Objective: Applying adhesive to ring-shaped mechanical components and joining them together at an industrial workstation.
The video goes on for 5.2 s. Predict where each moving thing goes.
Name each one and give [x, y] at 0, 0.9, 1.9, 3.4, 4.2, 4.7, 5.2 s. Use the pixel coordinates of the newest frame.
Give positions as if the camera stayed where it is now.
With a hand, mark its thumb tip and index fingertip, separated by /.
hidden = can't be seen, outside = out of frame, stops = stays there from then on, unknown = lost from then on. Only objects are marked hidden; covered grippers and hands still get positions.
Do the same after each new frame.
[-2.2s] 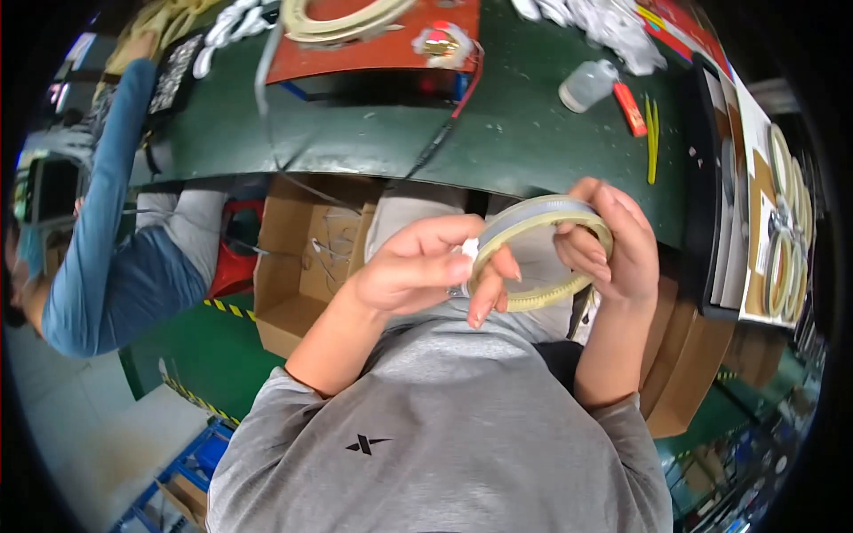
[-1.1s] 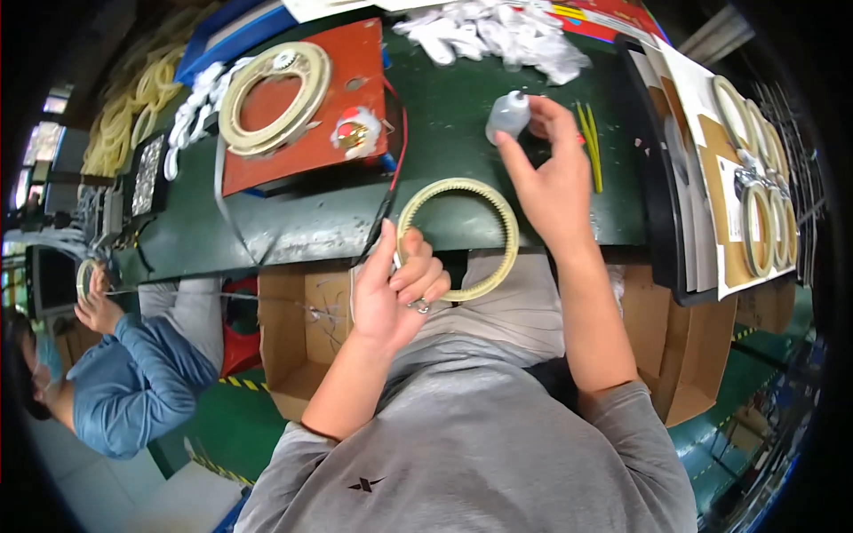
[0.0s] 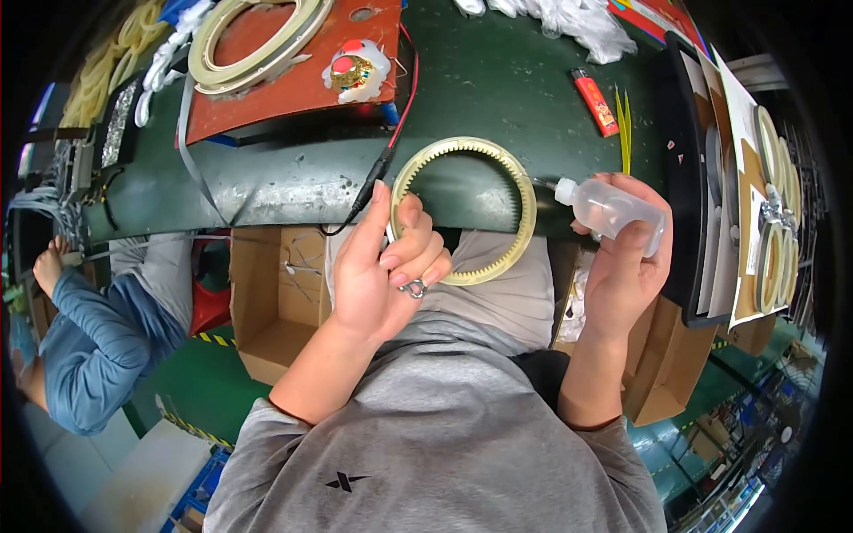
cream toothed ring with grey strap: [462, 211] [462, 211] [463, 211] [478, 229] [477, 228] [447, 228] [506, 334]
clear plastic glue bottle: [613, 213] [608, 220] [617, 225] [594, 197] [628, 191] [533, 81] [533, 77]
left hand: [372, 186]/[404, 220] [373, 187]/[404, 221] [373, 185]/[404, 219] [507, 298]/[494, 290] [509, 297]/[493, 290] [478, 320]/[463, 294] [455, 297]/[468, 205]
right hand: [647, 227]/[620, 177] [620, 229]/[619, 185] [634, 231]/[631, 185] [624, 201]/[599, 164] [649, 197]/[624, 161] [515, 101]/[546, 68] [517, 317]/[540, 263]

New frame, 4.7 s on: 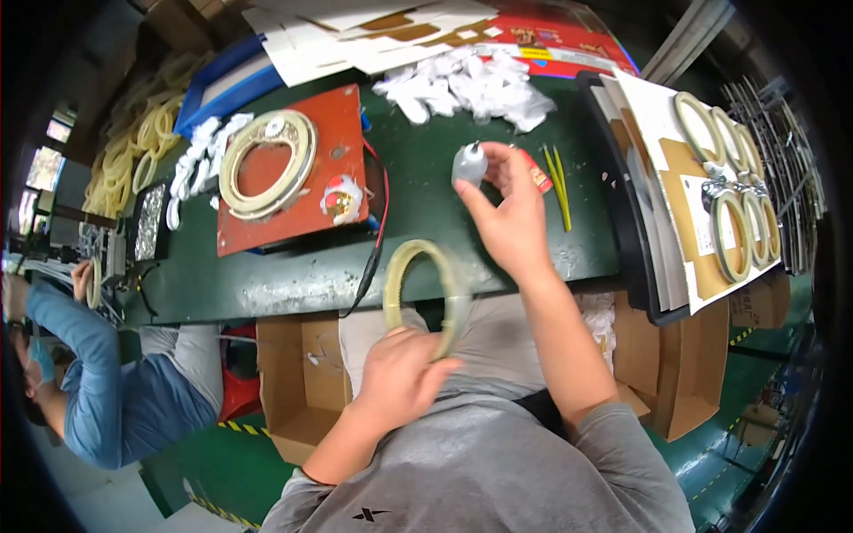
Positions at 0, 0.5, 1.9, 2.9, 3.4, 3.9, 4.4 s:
cream toothed ring with grey strap: [425, 298] [472, 364] [719, 243] [732, 238] stops
left hand: [461, 364]/[446, 346] [424, 341]/[434, 278] [439, 286]/[443, 286] [438, 284]/[444, 285] [448, 281]/[456, 280] [456, 276]/[466, 278] [465, 275]/[471, 282]
right hand: [460, 187]/[477, 152] [474, 349]/[471, 304] [709, 159]/[711, 154] [729, 235]/[729, 221] unknown

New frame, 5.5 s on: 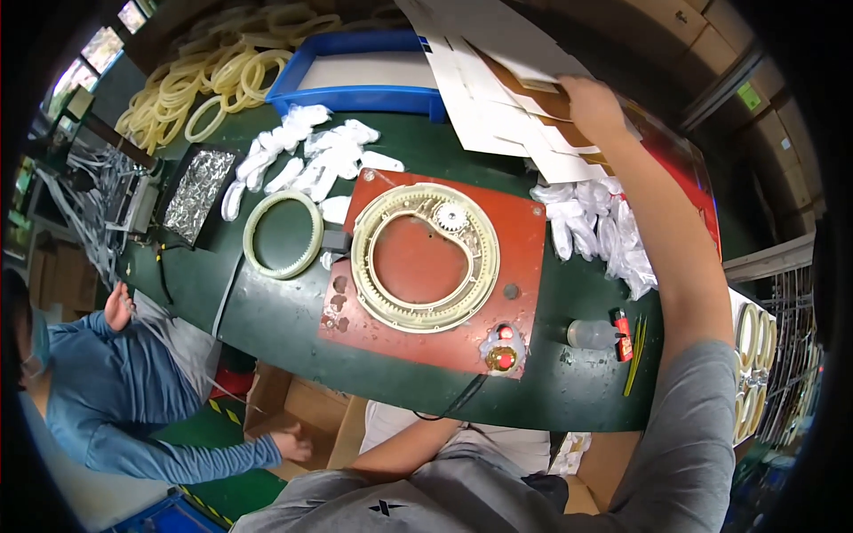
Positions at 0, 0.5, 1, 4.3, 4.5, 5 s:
white cardboard sheet with brown patches: [504, 36] [545, 29] [737, 136] [733, 392] stops
left hand: [476, 363]/[478, 362] [492, 366]/[494, 367] [487, 368]/[488, 376] [670, 436]/[673, 420] [593, 453]/[596, 442] [483, 404]/[483, 396]
right hand: [575, 96]/[566, 82] [654, 70]/[640, 51] unknown

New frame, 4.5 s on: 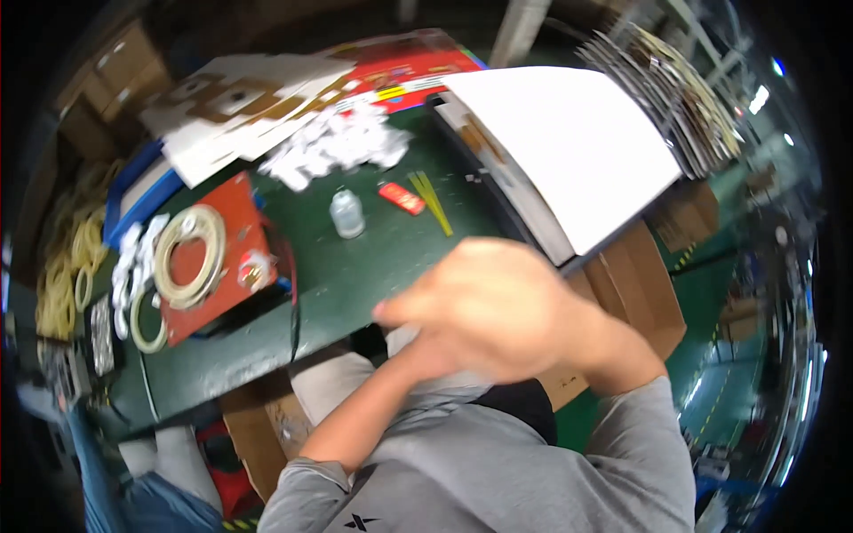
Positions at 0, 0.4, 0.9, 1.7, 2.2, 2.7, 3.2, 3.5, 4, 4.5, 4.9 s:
cream toothed ring with grey strap: [189, 255] [189, 255] [189, 255] [189, 255] [189, 255] [211, 232] [235, 370] [335, 359] [378, 323] stops
cream toothed ring with grey strap: [149, 320] [149, 320] [149, 320] [149, 320] [144, 326] [142, 321] [132, 325] [186, 253] [204, 246] stops
left hand: [492, 309]/[487, 299] [401, 348]/[400, 344] [381, 316]/[397, 320] [166, 343]/[135, 333] [167, 339]/[151, 346] [165, 339]/[148, 342] [162, 359]/[138, 354] [202, 300]/[173, 286] [205, 287]/[177, 271] [275, 287]/[249, 259] [290, 298]/[258, 261]
right hand: [441, 323]/[408, 306] [367, 430]/[355, 431] [384, 329]/[380, 338] [374, 350]/[374, 354] [245, 302]/[240, 296] [212, 199]/[216, 184] [227, 354]/[195, 340] [333, 343]/[312, 327] [367, 297]/[354, 284] [363, 303]/[350, 291] [364, 302]/[352, 291]

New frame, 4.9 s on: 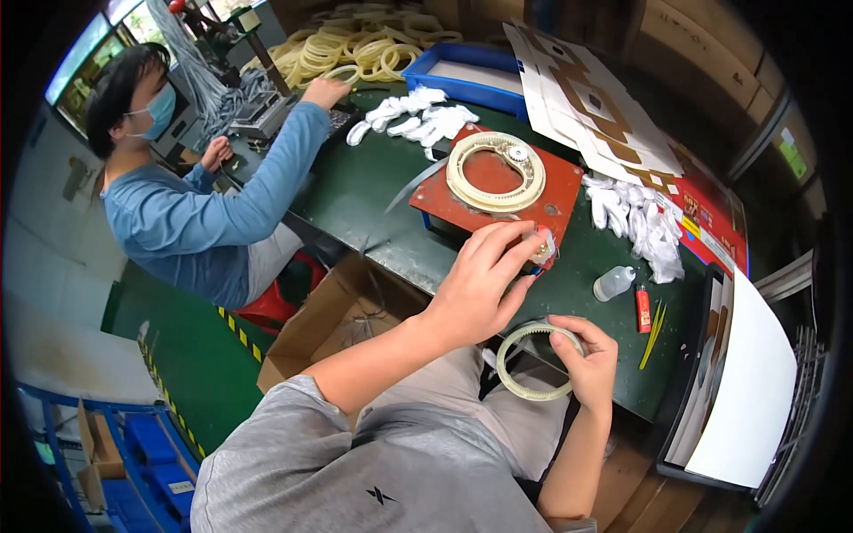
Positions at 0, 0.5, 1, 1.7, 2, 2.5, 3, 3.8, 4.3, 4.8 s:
cream toothed ring with grey strap: [540, 361] [514, 393] [500, 422] [506, 433] [499, 423] [502, 437] [501, 445] [516, 453] [480, 428] [489, 420]
left hand: [524, 280]/[542, 235] [486, 386]/[501, 356] [474, 408]/[490, 390] [470, 425]/[491, 401] [477, 420]/[498, 399] [472, 428]/[488, 408] [469, 435]/[490, 426] [500, 421]/[494, 454] [453, 391]/[453, 422] [472, 383]/[469, 410]
right hand: [553, 337]/[553, 320] [509, 392]/[506, 371] [525, 419]/[530, 404] [581, 433]/[585, 419] [537, 433]/[531, 431] [543, 440]/[537, 457] [544, 442]/[520, 464] [575, 432]/[554, 468] [522, 388]/[515, 428] [536, 382]/[529, 420]

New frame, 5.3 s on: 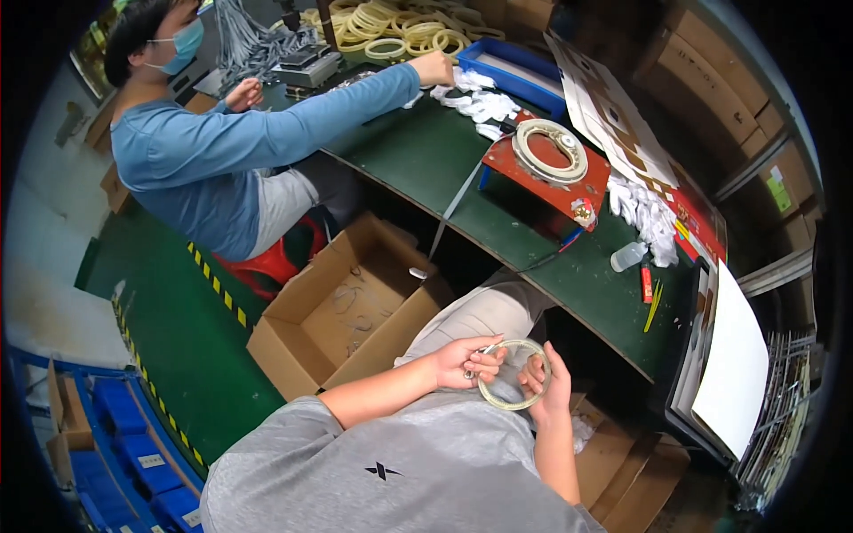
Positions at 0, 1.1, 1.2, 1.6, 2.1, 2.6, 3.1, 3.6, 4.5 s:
clear plastic glue bottle: [628, 256] [628, 256] [628, 256] [628, 256] [630, 256] [634, 302] [636, 306] [627, 306] [628, 306]
cream toothed ring with grey strap: [513, 374] [513, 359] [514, 359] [525, 353] [557, 288] [562, 288] [564, 289] [561, 291] hidden
left hand: [499, 337]/[497, 353] [500, 325]/[502, 337] [500, 324]/[503, 336] [502, 319]/[494, 339] [518, 261]/[533, 280] [521, 260]/[541, 281] [520, 260]/[542, 285] [516, 262]/[538, 288] unknown
right hand: [551, 343]/[542, 366] [538, 339]/[535, 356] [540, 340]/[536, 356] [553, 334]/[542, 352] [621, 263]/[647, 256] [640, 309]/[641, 292] [643, 314]/[636, 302] [630, 310]/[629, 302] [630, 308]/[631, 300]

